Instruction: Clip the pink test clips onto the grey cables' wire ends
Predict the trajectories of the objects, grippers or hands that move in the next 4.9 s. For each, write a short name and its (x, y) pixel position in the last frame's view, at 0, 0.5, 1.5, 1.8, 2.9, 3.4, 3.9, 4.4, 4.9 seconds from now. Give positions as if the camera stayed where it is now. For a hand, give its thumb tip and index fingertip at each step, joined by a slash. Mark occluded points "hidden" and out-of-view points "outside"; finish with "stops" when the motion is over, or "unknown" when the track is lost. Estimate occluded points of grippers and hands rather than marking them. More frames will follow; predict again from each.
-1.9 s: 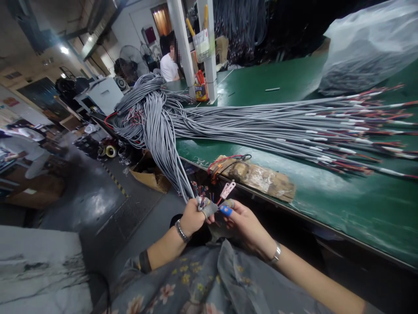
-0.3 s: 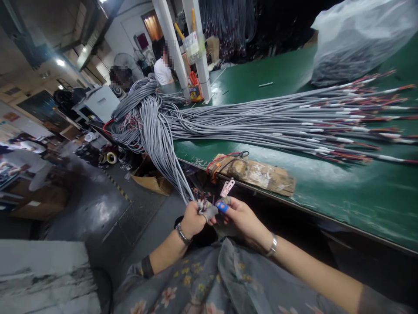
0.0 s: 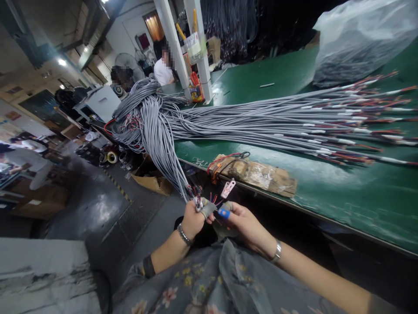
left hand: (218, 203)/(212, 215) (225, 213)/(214, 219) (227, 208)/(218, 217) (229, 205)/(219, 213) (227, 203)/(222, 216) (223, 204)/(218, 219) (226, 205)/(221, 217) (221, 203)/(217, 217) (224, 200)/(220, 214)
right hand: (218, 210)/(224, 216) (214, 203)/(215, 207) (233, 180)/(224, 190) (230, 181)/(225, 190) (231, 183)/(222, 191) (232, 182)/(221, 186) (231, 183)/(225, 191) stops

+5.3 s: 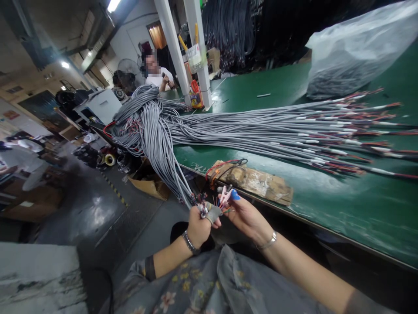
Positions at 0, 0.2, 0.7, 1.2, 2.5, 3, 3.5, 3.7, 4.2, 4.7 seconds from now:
left hand: (222, 206)/(218, 220) (223, 207)/(219, 220) (223, 207)/(218, 220) (223, 208)/(218, 222) (216, 216)/(213, 224) (216, 209)/(212, 223) (223, 208)/(218, 221) (221, 208)/(217, 222) (219, 211)/(213, 223) (221, 208)/(217, 220)
right hand: (230, 191)/(222, 192) (229, 192)/(221, 194) (230, 192)/(221, 192) (231, 191)/(222, 193) (216, 212)/(215, 213) (227, 208)/(221, 211) (230, 189)/(219, 193) (230, 189)/(220, 194) (230, 188)/(220, 191) (233, 188)/(218, 194)

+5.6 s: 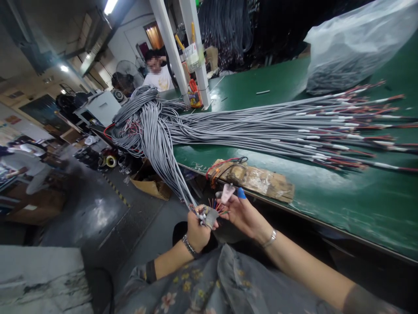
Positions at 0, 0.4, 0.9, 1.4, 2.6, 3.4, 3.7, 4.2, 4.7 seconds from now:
left hand: (218, 211)/(215, 220) (224, 223)/(218, 231) (222, 211)/(219, 223) (218, 210)/(215, 222) (220, 211)/(216, 223) (214, 210)/(212, 220) (212, 206)/(211, 218) (211, 207)/(210, 219) (215, 209)/(211, 221)
right hand: (237, 190)/(221, 197) (218, 213)/(219, 216) (221, 213)/(221, 213) (213, 207)/(219, 214) (212, 203)/(216, 209) (212, 208)/(217, 212) (212, 211)/(217, 214) (212, 209)/(217, 214) (218, 209)/(216, 212)

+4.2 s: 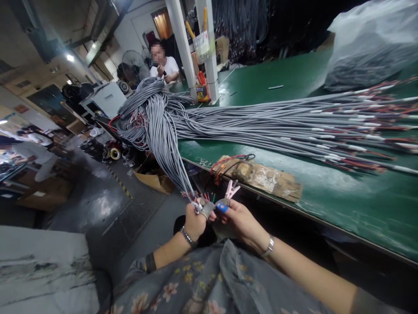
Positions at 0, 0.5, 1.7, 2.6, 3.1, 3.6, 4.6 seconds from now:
left hand: (215, 202)/(212, 214) (218, 204)/(213, 215) (225, 206)/(216, 218) (220, 204)/(214, 217) (233, 204)/(224, 217) (229, 203)/(222, 217) (227, 200)/(222, 215)
right hand: (216, 204)/(220, 209) (221, 204)/(219, 207) (220, 204)/(214, 201) (235, 194)/(229, 199) (240, 181)/(225, 190) (237, 181)/(225, 187) (237, 184)/(223, 194)

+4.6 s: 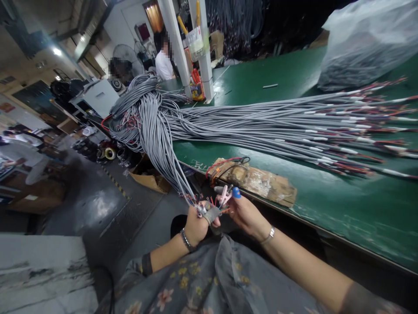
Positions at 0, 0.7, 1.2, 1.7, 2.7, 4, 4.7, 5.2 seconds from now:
left hand: (222, 206)/(217, 221) (222, 206)/(217, 221) (224, 210)/(218, 224) (226, 224)/(216, 229) (228, 209)/(221, 223) (222, 215)/(215, 226) (221, 207)/(216, 222) (225, 207)/(219, 222)
right hand: (232, 188)/(218, 198) (232, 188)/(220, 193) (237, 188)/(221, 196) (218, 214)/(220, 214) unknown

